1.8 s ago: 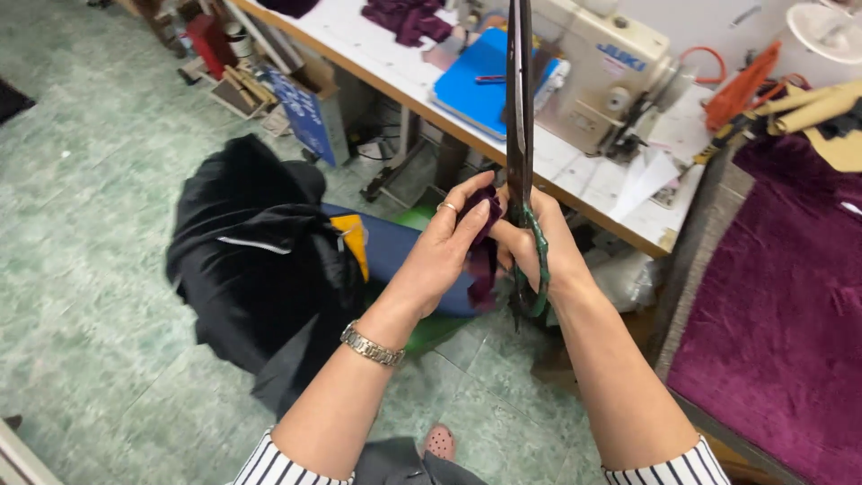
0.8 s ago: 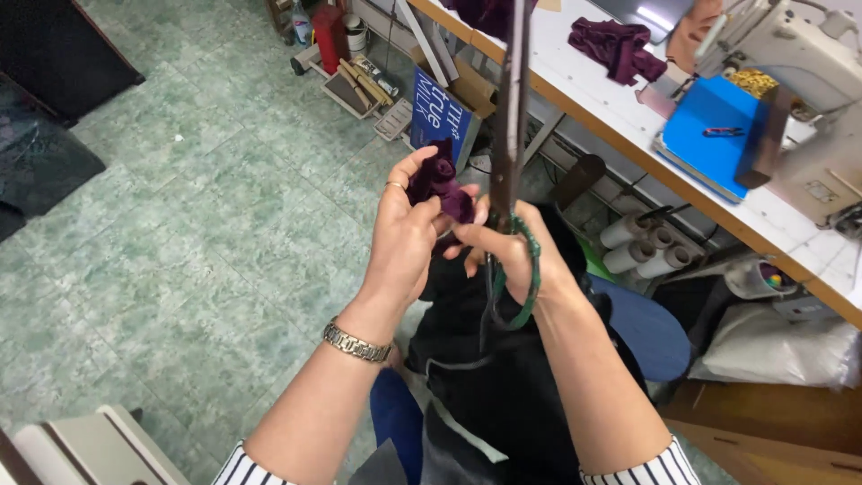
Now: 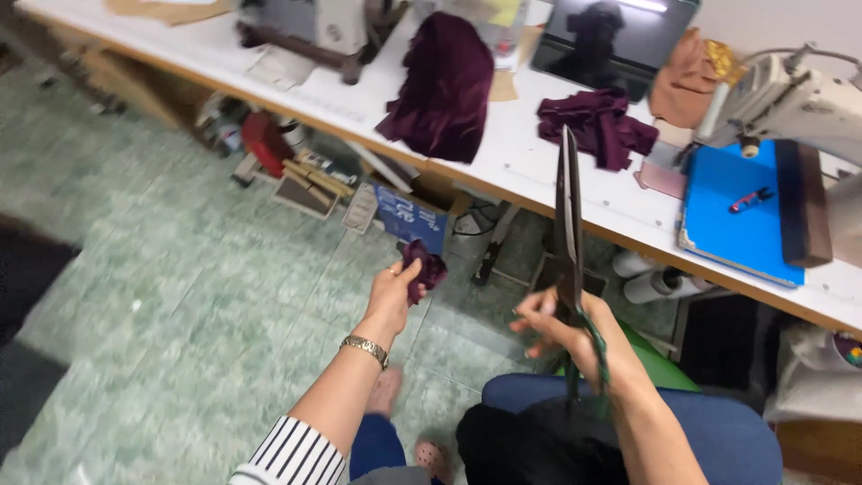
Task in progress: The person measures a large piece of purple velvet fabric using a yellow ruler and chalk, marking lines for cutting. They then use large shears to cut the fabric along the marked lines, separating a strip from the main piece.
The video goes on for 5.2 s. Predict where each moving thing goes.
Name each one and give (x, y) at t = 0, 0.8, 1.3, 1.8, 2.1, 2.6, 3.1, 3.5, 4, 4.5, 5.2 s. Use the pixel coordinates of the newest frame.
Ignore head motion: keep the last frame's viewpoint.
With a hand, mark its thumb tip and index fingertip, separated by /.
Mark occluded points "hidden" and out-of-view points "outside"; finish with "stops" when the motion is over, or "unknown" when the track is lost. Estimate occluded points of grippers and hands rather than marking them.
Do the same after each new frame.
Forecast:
large green-handled shears: (570, 269) (686, 296) outside outside outside outside outside outside outside outside outside
left hand: (420, 263)/(416, 262) (422, 211)/(426, 208) (602, 325)/(573, 339) outside outside outside outside outside outside outside outside
right hand: (524, 314)/(542, 320) (650, 292)/(627, 305) outside outside outside outside outside outside outside outside outside

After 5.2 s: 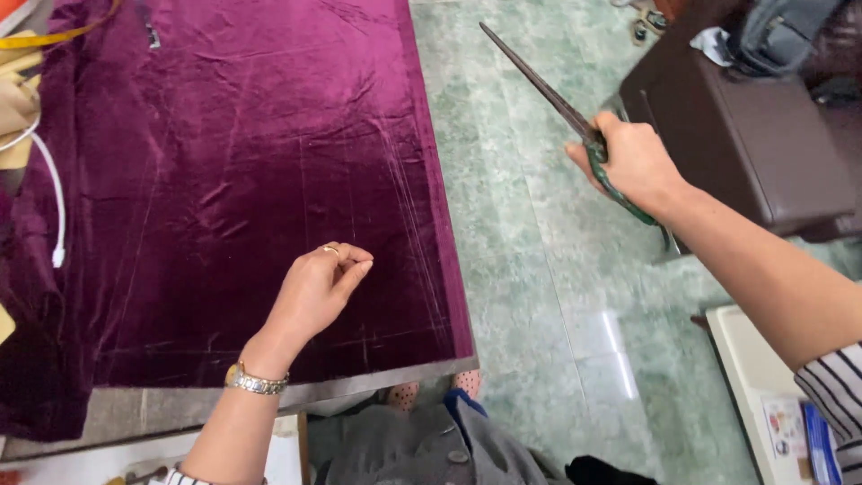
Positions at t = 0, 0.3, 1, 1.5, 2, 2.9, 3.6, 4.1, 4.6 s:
large green-handled shears: (590, 137) (584, 233) (550, 419) outside outside outside (499, 469) (480, 453) (479, 449)
left hand: (365, 266)/(367, 261) (355, 255)/(358, 252) (394, 286)/(395, 284) (393, 297)/(393, 301) (392, 301)/(391, 297) (401, 303)/(396, 267) stops
right hand: (569, 158)/(593, 155) (564, 240)/(585, 258) (539, 407)/(541, 452) (503, 481)/outside outside (494, 472)/(489, 475) (500, 468)/(480, 479) (467, 444)/(463, 472) (466, 440)/(471, 457)

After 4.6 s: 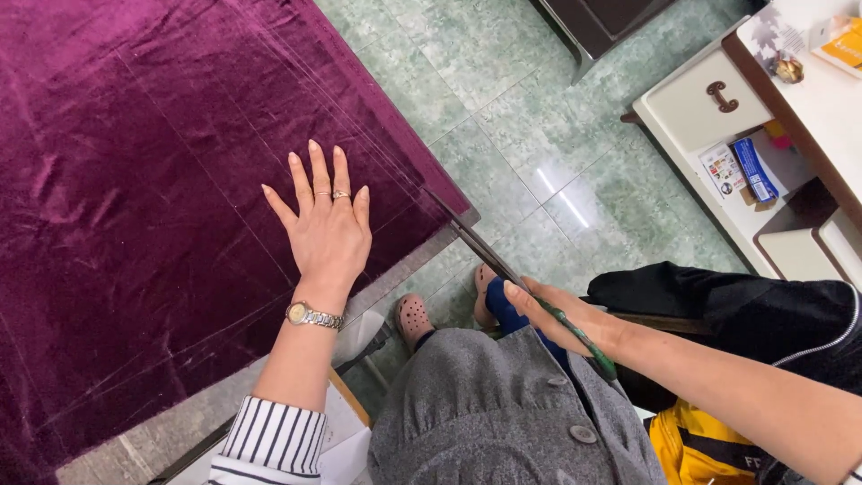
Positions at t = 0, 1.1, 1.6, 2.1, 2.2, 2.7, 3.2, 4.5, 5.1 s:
large green-handled shears: (523, 288) (523, 290) (527, 289) (528, 290) (526, 289) (491, 257) (498, 255) (458, 217) (460, 220)
right hand: (508, 284)/(516, 303) (505, 291)/(520, 277) (508, 286)/(526, 278) (507, 285)/(511, 302) (514, 284)/(514, 323) (467, 249)/(481, 294) (484, 253)/(500, 290) (435, 217)/(482, 258) (446, 219)/(470, 263)

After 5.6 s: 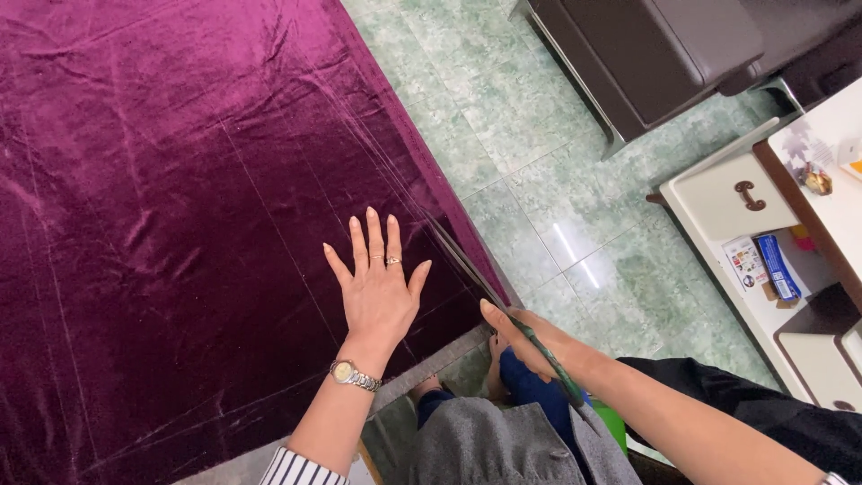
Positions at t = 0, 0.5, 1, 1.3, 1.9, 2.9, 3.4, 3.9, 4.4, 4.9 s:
large green-handled shears: (501, 306) (498, 300) (486, 281) (480, 276) (470, 257) (446, 238) (446, 236) (455, 223) (457, 219) (432, 204)
left hand: (427, 261)/(392, 219) (430, 261)/(393, 218) (429, 261)/(393, 218) (430, 260)/(393, 217) (430, 262)/(394, 219) (424, 266)/(387, 222) (425, 266)/(385, 219) (430, 263)/(394, 214) (364, 166)/(328, 132) (358, 168)/(322, 134)
right hand: (483, 302)/(499, 350) (481, 300)/(489, 343) (466, 275)/(485, 326) (457, 266)/(476, 300) (450, 248)/(471, 299) (421, 227)/(445, 273) (418, 225)/(452, 266) (432, 214)/(458, 263) (433, 206)/(453, 252) (407, 191)/(429, 237)

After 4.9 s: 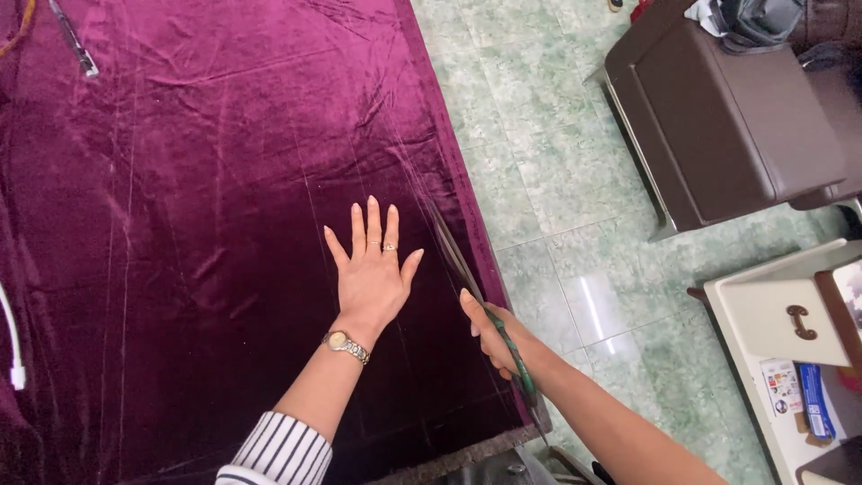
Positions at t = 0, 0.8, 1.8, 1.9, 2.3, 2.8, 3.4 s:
large green-handled shears: (483, 304) (476, 302) (462, 270) (459, 262) (458, 258) (444, 225) (445, 225)
right hand: (463, 288)/(473, 333) (461, 286)/(469, 336) (442, 252)/(452, 303) (437, 242)/(446, 293) (436, 247)/(448, 285) (423, 212)/(435, 256) (421, 205)/(437, 258)

